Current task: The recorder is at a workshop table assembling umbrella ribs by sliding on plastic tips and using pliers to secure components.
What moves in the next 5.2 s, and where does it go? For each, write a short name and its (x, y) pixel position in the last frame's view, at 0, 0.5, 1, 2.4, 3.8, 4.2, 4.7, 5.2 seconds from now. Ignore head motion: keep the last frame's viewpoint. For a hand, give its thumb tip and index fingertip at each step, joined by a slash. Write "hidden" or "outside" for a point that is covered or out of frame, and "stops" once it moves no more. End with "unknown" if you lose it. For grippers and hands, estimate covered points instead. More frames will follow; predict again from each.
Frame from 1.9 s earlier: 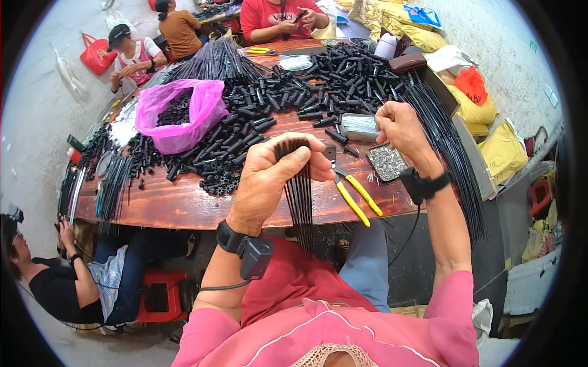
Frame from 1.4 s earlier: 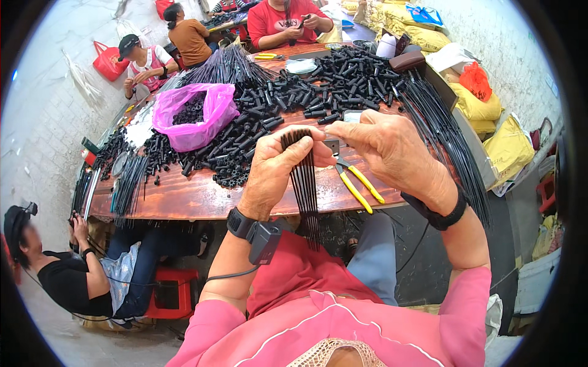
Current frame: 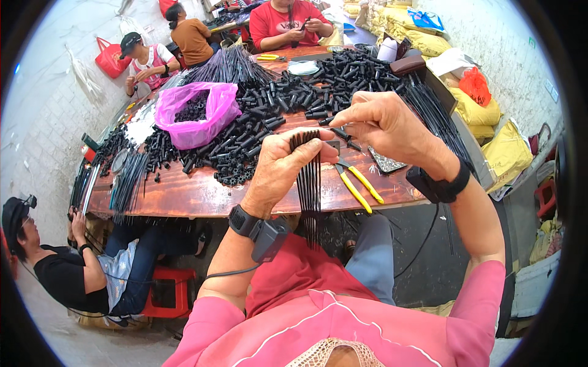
bundle of black umbrella ribs: (310, 186) (313, 187) (314, 187) (306, 183) hidden (306, 207) (311, 211) (304, 225)
thin silver wire: (325, 127) (327, 132) (328, 134) hidden hidden (301, 174) (292, 239) (285, 327)
left hand: (317, 139)/(330, 137) (324, 144)/(333, 139) (331, 151)/(336, 145) (316, 150)/(324, 150) unknown
right hand: (352, 127)/(338, 122) (343, 133)/(334, 132) (348, 131)/(333, 128) (310, 214)/(310, 184) (331, 261)/(316, 226) (373, 122)/(372, 119) (377, 113)/(377, 113) (332, 143)/(321, 139)

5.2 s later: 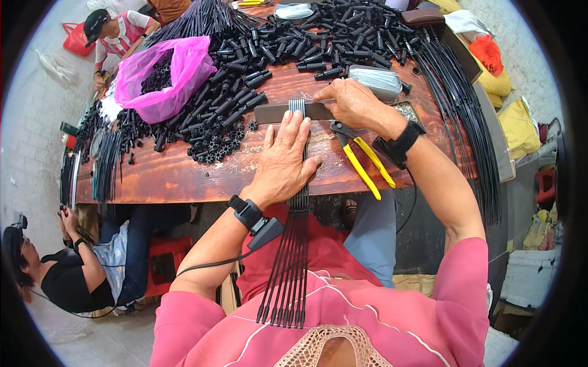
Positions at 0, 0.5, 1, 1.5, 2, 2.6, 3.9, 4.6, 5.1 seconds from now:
bundle of black umbrella ribs: (299, 206) (300, 196) (300, 202) (299, 203) (299, 205) (300, 203) (302, 195) (300, 204) (299, 202)
thin silver wire: (280, 324) (277, 206) (276, 244) (282, 242) (287, 241) (284, 229) (278, 207) (282, 305) (283, 269)
thin silver wire: (311, 99) (309, 100) (312, 99) (309, 100) (309, 100) (308, 100) (304, 100) (294, 99) (293, 100)
right hand: (332, 103)/(318, 98) (331, 108)/(315, 97) (336, 94)/(322, 91) (328, 99)/(316, 94) (333, 97)/(318, 91) (331, 95)/(317, 89) (322, 100)/(312, 97) (306, 94)/(298, 86) (385, 75)/(381, 73)

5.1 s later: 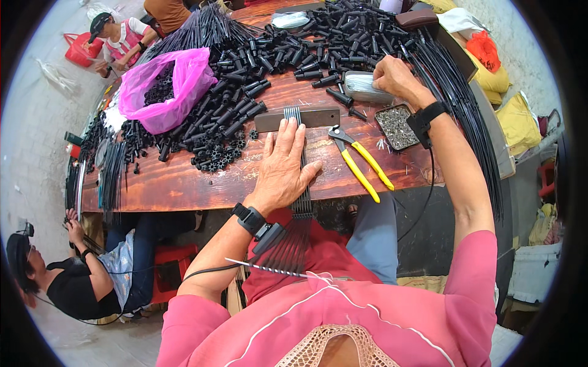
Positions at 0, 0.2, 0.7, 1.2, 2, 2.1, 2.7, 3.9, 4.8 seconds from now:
thin silver wire: (287, 272) (284, 254) (279, 213) (293, 287) (300, 220) (299, 218) (284, 277) hidden (276, 297)
thin silver wire: hidden hidden (338, 86) (307, 103) (306, 103) stops
right hand: (381, 80)/(378, 78) (380, 77)/(377, 77) (359, 88)/(361, 86) (337, 109)/(311, 95) (336, 107)/(309, 99) (336, 107)/(309, 99) (338, 101)/(308, 98) (328, 96)/(303, 95) (321, 97)/(304, 96)

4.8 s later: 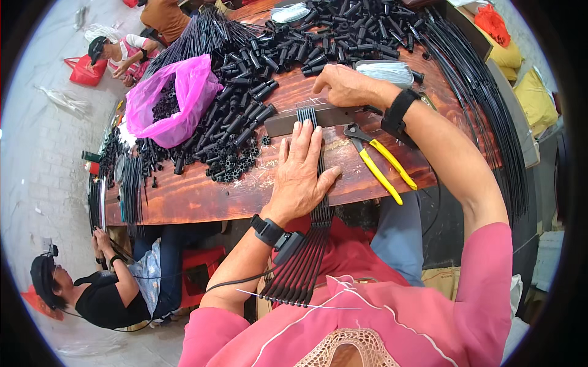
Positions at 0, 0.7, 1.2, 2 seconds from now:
bundle of black umbrella ribs: (321, 211) (321, 210) (319, 193) (314, 157)
thin silver wire: (297, 305) (301, 277) (302, 214) (297, 55)
right hand: (332, 93)/(314, 92) (333, 94)/(321, 95) (332, 86)/(322, 76) (310, 212)/(304, 188)

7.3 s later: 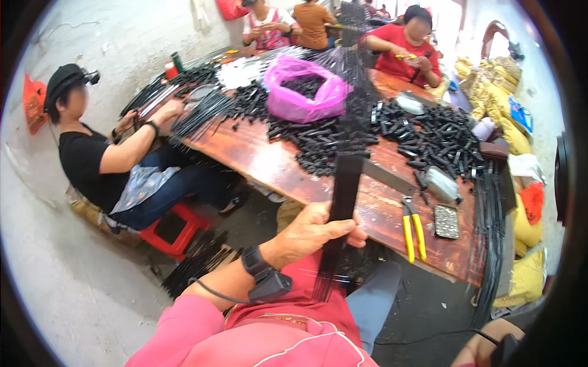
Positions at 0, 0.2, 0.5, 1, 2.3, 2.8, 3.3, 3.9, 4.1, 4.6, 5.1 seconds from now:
bundle of black umbrella ribs: (347, 174) (349, 172) (344, 152) (352, 187) (449, 246) (403, 229) (357, 242) (370, 241) (366, 259) (342, 298) (339, 299)
thin silver wire: hidden (335, 282) (351, 283) hidden hidden hidden hidden hidden hidden (372, 243) hidden
thin silver wire: hidden (336, 277) (351, 276) hidden hidden hidden hidden hidden hidden (369, 236) hidden
left hand: (352, 224)/(359, 222) (352, 215)/(359, 213) (358, 193)/(367, 192) (368, 194)/(377, 198) (340, 242)/(348, 228) (346, 289)/(360, 285) (322, 293)/(329, 287) (400, 202)/(409, 192) (396, 227)/(406, 209) (336, 245)/(341, 244) (351, 239)/(352, 238)

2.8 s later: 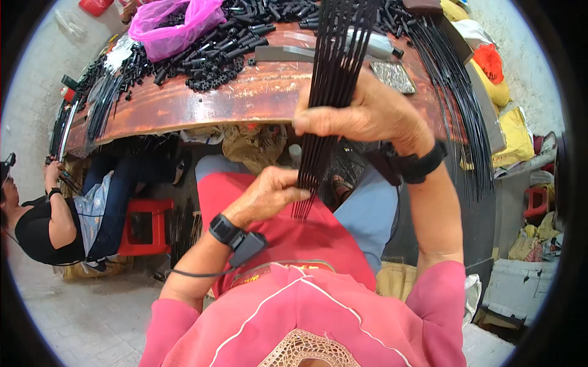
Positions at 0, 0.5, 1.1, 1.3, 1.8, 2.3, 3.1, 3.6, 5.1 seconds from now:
bundle of black umbrella ribs: (333, 96) (292, 138) (286, 121) (288, 144) (298, 208) (295, 211) (297, 204) (298, 205) (306, 183)
left hand: (308, 196)/(321, 185) (287, 212)/(294, 202) (287, 48)/(302, 38) (284, 73)/(300, 53) (253, 147)/(261, 144) (274, 134)/(277, 133) (267, 119)/(274, 118) (284, 135)/(288, 134) (132, 74)/(129, 78)
right hand: (304, 126)/(305, 122) (279, 159)/(281, 157) (283, 171)/(265, 161) (293, 157)/(271, 152) (283, 158)/(280, 170) (280, 151)/(272, 164) (281, 147)/(273, 159) (286, 152)/(278, 159) (300, 145)/(296, 163)

